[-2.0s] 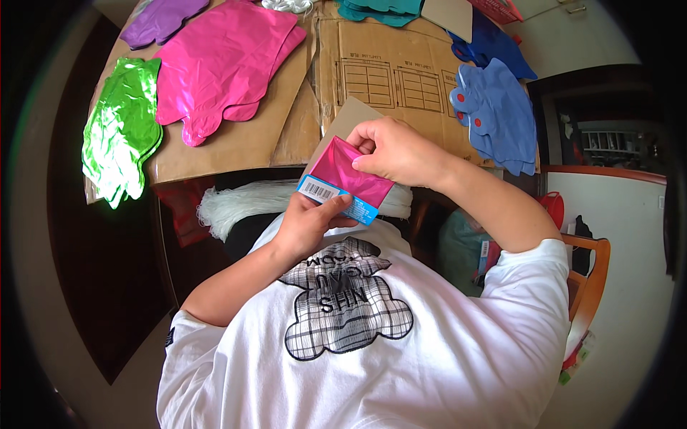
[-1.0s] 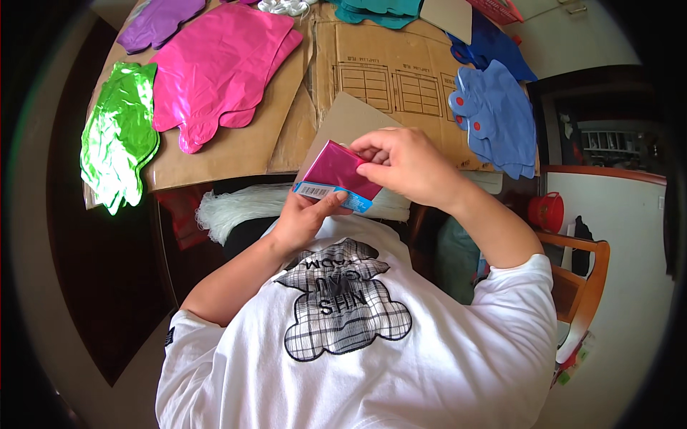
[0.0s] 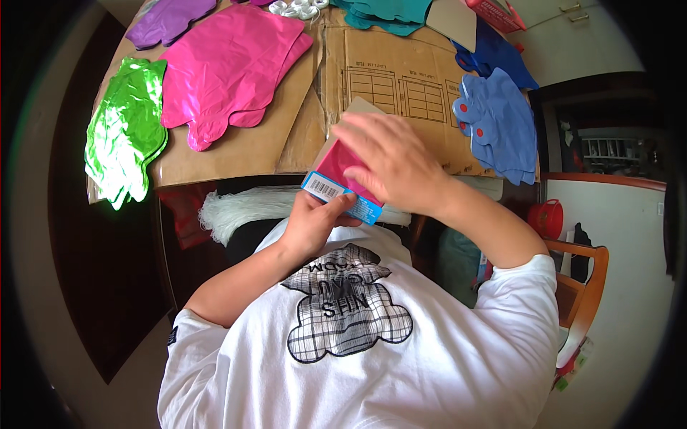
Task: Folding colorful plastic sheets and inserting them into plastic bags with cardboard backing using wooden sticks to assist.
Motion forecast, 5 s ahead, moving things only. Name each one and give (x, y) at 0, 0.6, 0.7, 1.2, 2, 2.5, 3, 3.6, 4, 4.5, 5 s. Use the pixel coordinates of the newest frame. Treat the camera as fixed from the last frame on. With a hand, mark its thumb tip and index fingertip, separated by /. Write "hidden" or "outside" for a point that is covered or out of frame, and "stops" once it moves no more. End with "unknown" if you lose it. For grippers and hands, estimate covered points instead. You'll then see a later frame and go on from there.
cardboard backing with folded pink foil sheet and blue barcode label: (341, 163) (367, 134) (373, 135) (347, 159) (348, 160) (352, 164) (329, 179) (329, 183) (338, 184) (358, 171) (375, 177)
clear plastic bag: hidden hidden hidden hidden outside outside (383, 85) (376, 98) stops
left hand: (352, 192)/(356, 182) (342, 186)/(351, 178) (341, 185)/(350, 178) (332, 188)/(343, 187) (331, 195)/(332, 194) (334, 200)/(337, 192) (311, 215)/(319, 206) (314, 217)/(323, 209) (320, 219)/(331, 212) (345, 204)/(357, 201) (349, 202)/(358, 208)
right hand: (351, 177)/(341, 133) (340, 219)/(317, 155) (339, 219)/(316, 156) (430, 10)/(428, 13) outside outside (419, 76)/(416, 82) (423, 108)/(425, 93) (407, 115)/(407, 104) (397, 200)/(389, 203) (390, 193)/(377, 200)

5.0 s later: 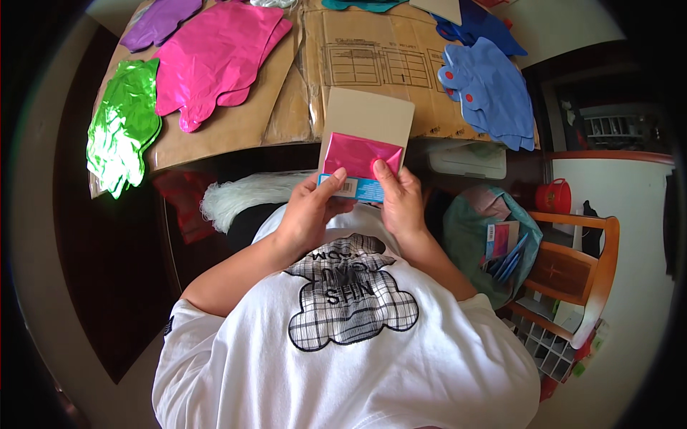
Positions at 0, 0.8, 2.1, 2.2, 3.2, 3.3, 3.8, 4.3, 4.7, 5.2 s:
cardboard backing with folded pink foil sheet and blue barcode label: (364, 145) (404, 166) (383, 142) (381, 143) (359, 145) (358, 145) (351, 141) (351, 131) (350, 119) (349, 118)
clear plastic bag: (354, 66) (354, 66) (360, 75) (360, 76) (353, 94) (351, 95) (344, 94) stops
left hand: (338, 171)/(350, 178) (332, 107)/(325, 94) (330, 103)/(337, 94) (331, 105)/(339, 95) (325, 155)/(328, 145) (327, 154)/(327, 146) (343, 170)/(347, 164) (329, 143)/(347, 146) (307, 140)/(337, 140) (345, 148)/(360, 143)
right hand: (380, 160)/(369, 169) (425, 167)/(409, 165) (409, 143)/(399, 155) (407, 145)/(398, 157) (379, 146)/(376, 152) (377, 145)/(374, 151) (372, 144)/(371, 155) (370, 176)/(359, 152) (376, 161)/(363, 141) (377, 161)/(369, 143)

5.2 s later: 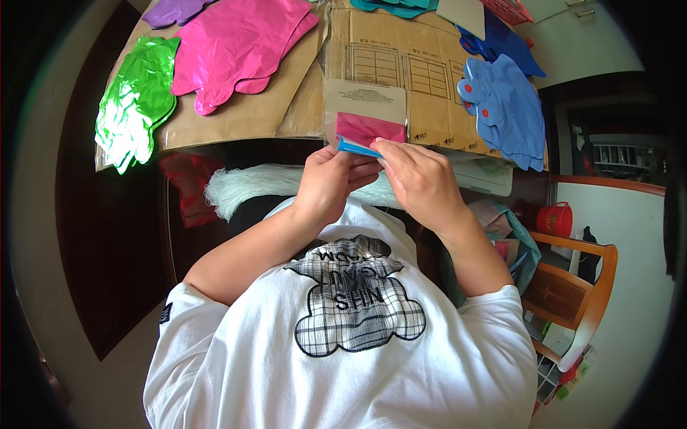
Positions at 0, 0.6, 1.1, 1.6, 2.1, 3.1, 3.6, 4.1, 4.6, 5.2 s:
cardboard backing with folded pink foil sheet and blue barcode label: (366, 119) (363, 117) (360, 113) (359, 110) (345, 105) (340, 101) (340, 99) (337, 97) (338, 94) (354, 101)
clear plastic bag: (366, 91) (361, 88) (356, 87) (354, 85) (342, 94) (339, 96) (339, 97) (336, 96) (338, 94) (354, 101)
left hand: (359, 148)/(374, 145) (358, 160)/(372, 152) (343, 159)/(350, 147) (329, 146)/(343, 144) (344, 154)/(352, 143) (352, 150)/(364, 144) (354, 149)/(369, 147) (355, 152)/(371, 149) (356, 153)/(370, 152) (353, 144)/(372, 161)
right hand: (390, 165)/(384, 146) (380, 162)/(372, 139) (377, 161)/(355, 136) (375, 160)/(359, 131) (365, 160)/(356, 131) (372, 155)/(369, 134) (366, 153)/(364, 133) (369, 152)/(363, 131) (370, 145)/(366, 127) (394, 150)/(404, 151)

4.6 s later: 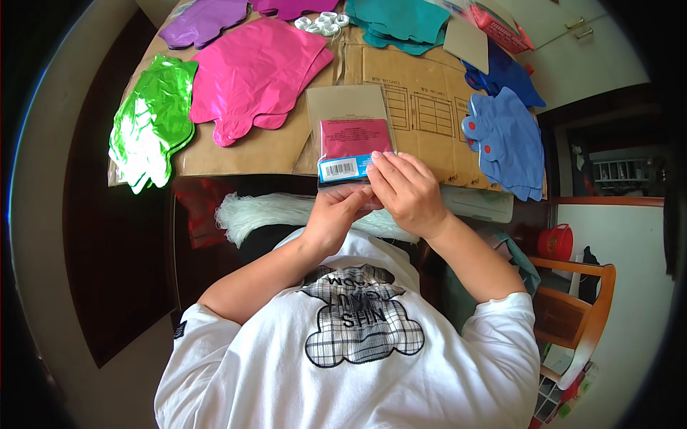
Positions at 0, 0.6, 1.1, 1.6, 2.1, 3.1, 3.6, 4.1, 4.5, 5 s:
cardboard backing with folded pink foil sheet and blue barcode label: (351, 133) (365, 140) (376, 151) (380, 155) (380, 146) (381, 147) (377, 144) (378, 141) (378, 139) (377, 131)
clear plastic bag: (351, 133) (365, 140) (376, 151) (380, 155) (380, 146) (381, 147) (377, 144) (378, 141) (378, 139) (377, 133)
left hand: (366, 190)/(378, 189) (364, 181)/(381, 197) (346, 204)/(342, 216) (371, 101)/(368, 111) (361, 86)/(368, 95) (365, 87)/(364, 99) (359, 78)/(363, 89) (372, 76)/(367, 89) (354, 85)/(356, 71) (376, 180)/(362, 136)
right hand: (380, 184)/(377, 167) (402, 188)/(411, 189) (406, 192)/(396, 201) (413, 198)/(406, 204) (413, 189)/(404, 186) (415, 193)/(412, 184) (411, 193)/(407, 184) (412, 186)/(408, 184) (412, 184)/(408, 174) (405, 182)/(404, 170)

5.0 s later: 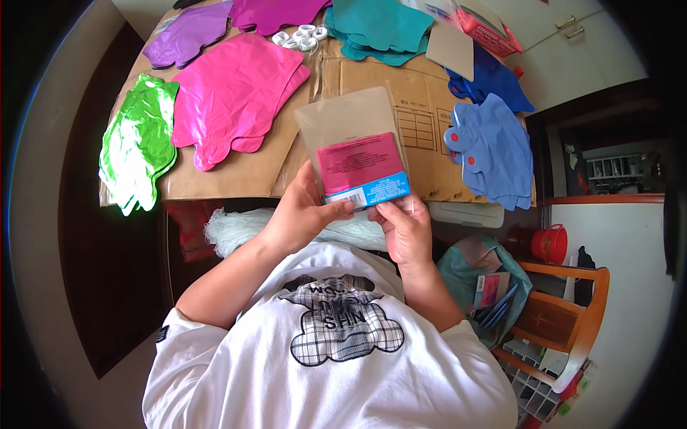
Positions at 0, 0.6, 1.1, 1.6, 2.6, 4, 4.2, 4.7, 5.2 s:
cardboard backing with folded pink foil sheet and blue barcode label: (354, 150) (355, 172) (350, 177) (350, 177) (346, 161) (368, 181) (369, 178) (363, 175) (357, 165)
clear plastic bag: (354, 152) (355, 176) (350, 180) (350, 179) (345, 164) (368, 186) (368, 183) (363, 180) (357, 169)
left hand: (353, 201)/(340, 156) (334, 225)/(311, 166) (331, 227)/(305, 175) (329, 227)/(303, 175) (328, 213)/(301, 162) (344, 227)/(325, 172) (342, 224)/(325, 172) (349, 218)/(332, 181) (345, 215)/(318, 178)
right hand: (384, 201)/(383, 188) (387, 216)/(373, 216) (381, 220)/(368, 222) (383, 220)/(371, 226) (388, 223)/(380, 225) (409, 172)/(406, 178) (413, 173)/(405, 172) (405, 178)/(400, 167) (399, 203)/(392, 196)

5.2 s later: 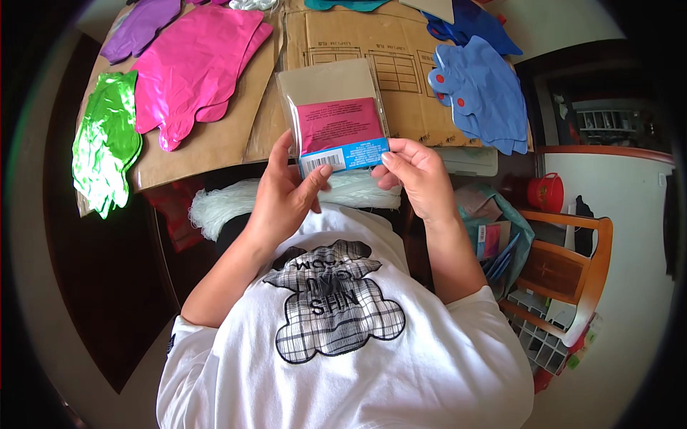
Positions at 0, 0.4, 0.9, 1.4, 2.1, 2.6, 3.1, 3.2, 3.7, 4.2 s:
cardboard backing with folded pink foil sheet and blue barcode label: (335, 116) (330, 91) (328, 86) (321, 99) (316, 97) (320, 98) (319, 94) (318, 94) (321, 94) (324, 84)
clear plastic bag: (335, 120) (330, 92) (327, 87) (320, 100) (316, 98) (319, 99) (319, 95) (318, 95) (321, 95) (324, 86)
left hand: (327, 171)/(294, 136) (339, 148)/(344, 112) (335, 145)/(334, 118) (327, 155)/(326, 131) (327, 158)/(325, 124) (327, 157)/(328, 123) (329, 155)/(329, 121) (329, 154)/(329, 122) (329, 153)/(330, 120) (332, 142)/(335, 109)
right hand: (387, 152)/(378, 145) (377, 132)/(384, 119) (467, 6)/(466, 9) outside outside outside outside outside outside (399, 13)/(402, 13)

